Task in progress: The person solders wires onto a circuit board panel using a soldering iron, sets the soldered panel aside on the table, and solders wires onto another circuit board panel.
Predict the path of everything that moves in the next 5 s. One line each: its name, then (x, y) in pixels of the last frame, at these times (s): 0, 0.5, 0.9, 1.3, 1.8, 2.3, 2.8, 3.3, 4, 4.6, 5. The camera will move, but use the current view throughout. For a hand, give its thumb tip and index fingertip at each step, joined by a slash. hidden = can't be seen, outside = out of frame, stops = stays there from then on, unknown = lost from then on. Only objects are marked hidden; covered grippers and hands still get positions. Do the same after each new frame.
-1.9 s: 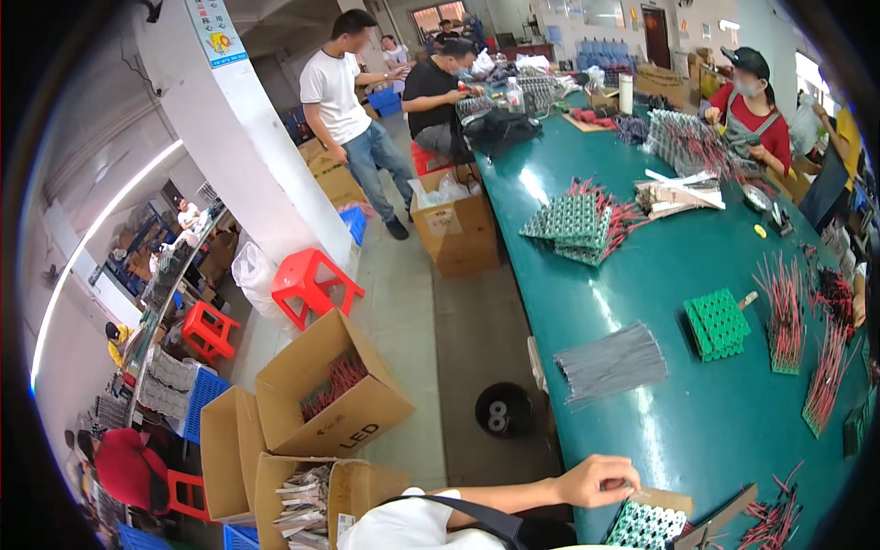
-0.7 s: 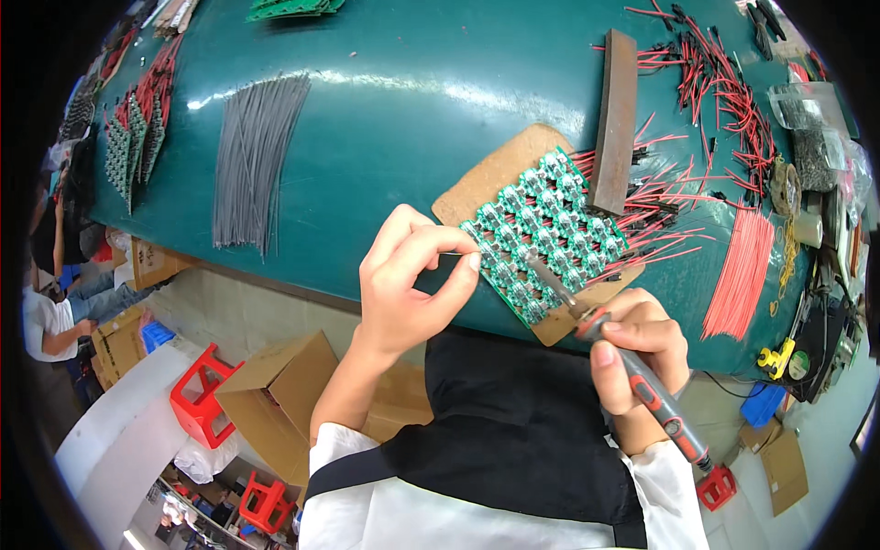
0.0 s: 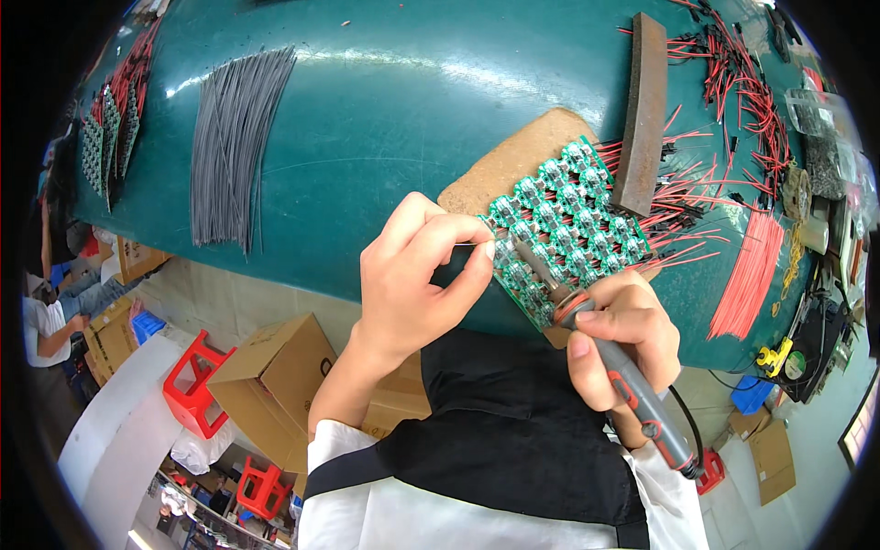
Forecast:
gray and red soldering iron: (615, 363) (613, 367) (575, 381) (598, 376) (650, 346) hidden hidden hidden (677, 310) (626, 341) (626, 318)
thin solder wire: (470, 245) (451, 249) (458, 258) (443, 247) (442, 248) hidden hidden hidden (417, 229) (449, 252) (456, 254)
left hand: (484, 242)/(485, 234) (465, 243)/(461, 235) (465, 256)/(464, 250) (458, 245)/(453, 240) (453, 247)/(447, 242) (451, 220)/(446, 218) (441, 219)/(438, 215) (439, 218)/(435, 215) (418, 240)/(408, 240) (450, 253)/(446, 249) (461, 250)/(458, 248)
right hand: (567, 328)/(587, 315) (570, 343)/(589, 332) (536, 348)/(548, 340) (555, 347)/(570, 334) (611, 332)/(630, 312) (673, 228)/(674, 209) (678, 247)/(682, 227) (673, 247)/(676, 227) (652, 304)/(659, 278) (572, 321)/(586, 305) (570, 306)/(573, 287)

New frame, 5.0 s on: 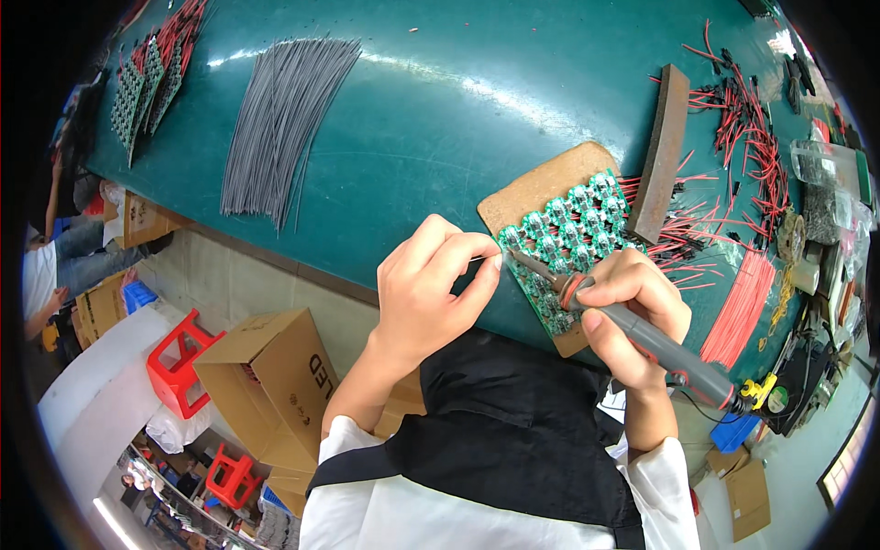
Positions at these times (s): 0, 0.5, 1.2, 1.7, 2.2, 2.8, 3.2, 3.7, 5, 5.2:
gray and red soldering iron: (633, 327) (650, 316) (673, 305) (690, 293) (706, 287) (698, 286) (682, 314) (697, 308) (668, 311) (661, 321)
thin solder wire: (484, 258) (508, 244) (531, 231) (550, 219) (550, 213) (552, 193) (553, 178) (552, 171) (530, 187) (534, 192)
left hand: (488, 256)/(488, 253) (511, 245)/(513, 239) (530, 235)/(530, 228) (549, 219)/(551, 215) (560, 214)/(555, 208) (569, 204)/(571, 197) (563, 187)/(561, 178) (560, 179)/(558, 171) (539, 192)/(535, 186) (539, 197)/(537, 190)
right hand: (585, 314)/(590, 296) (607, 303)/(612, 285) (626, 290)/(628, 272) (648, 280)/(651, 261) (667, 278)/(674, 260) (663, 273)/(664, 256) (647, 279)/(661, 266) (652, 280)/(663, 264) (634, 271)/(646, 255) (627, 288)/(640, 274)

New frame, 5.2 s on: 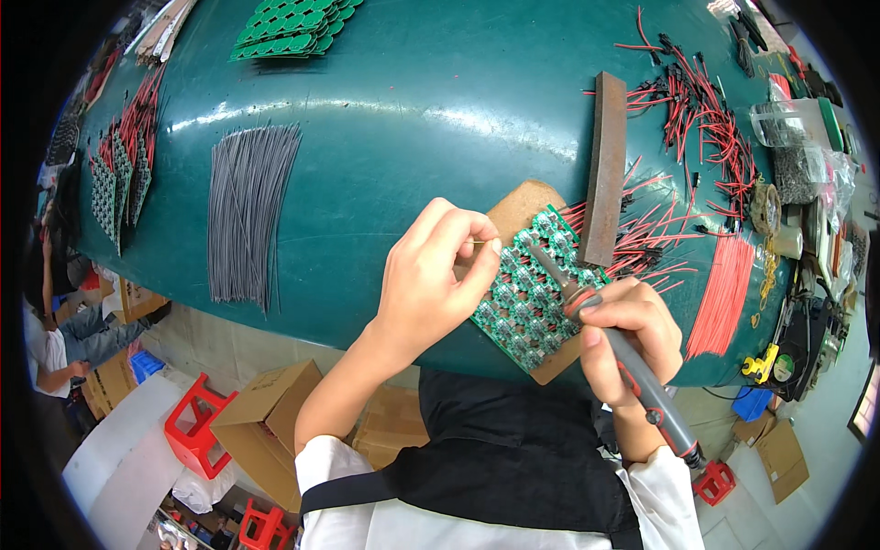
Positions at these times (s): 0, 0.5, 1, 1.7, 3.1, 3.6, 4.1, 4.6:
gray and red soldering iron: (619, 345) (603, 344) (592, 362) (577, 380) (572, 398) (764, 287) (618, 225) (613, 182)
green circuit board panel with red wires: (533, 290) (533, 290) (533, 290) (533, 290) (533, 290) (533, 290) (536, 293) (63, 214)
thin solder wire: (483, 242) (501, 241) (472, 260) (451, 274) (424, 281) (416, 273) (232, 282) (135, 290)
rusty metal bar: (604, 170) (604, 170) (604, 170) (604, 170) (604, 170) (604, 170) (618, 142) (600, 126)
left hand: (489, 244)/(485, 239) (499, 244)/(496, 238) (476, 262)/(473, 256) (455, 273)/(451, 268) (422, 283)/(416, 277) (399, 277)/(407, 271) (478, 286)/(450, 263) (84, 248)/(85, 252)
right hand: (582, 319)/(590, 306) (566, 313)/(573, 301) (552, 335)/(557, 324) (541, 351)/(546, 340) (540, 368)/(546, 362) (768, 257)/(780, 251) (611, 212)/(599, 208) (609, 188)/(611, 185)

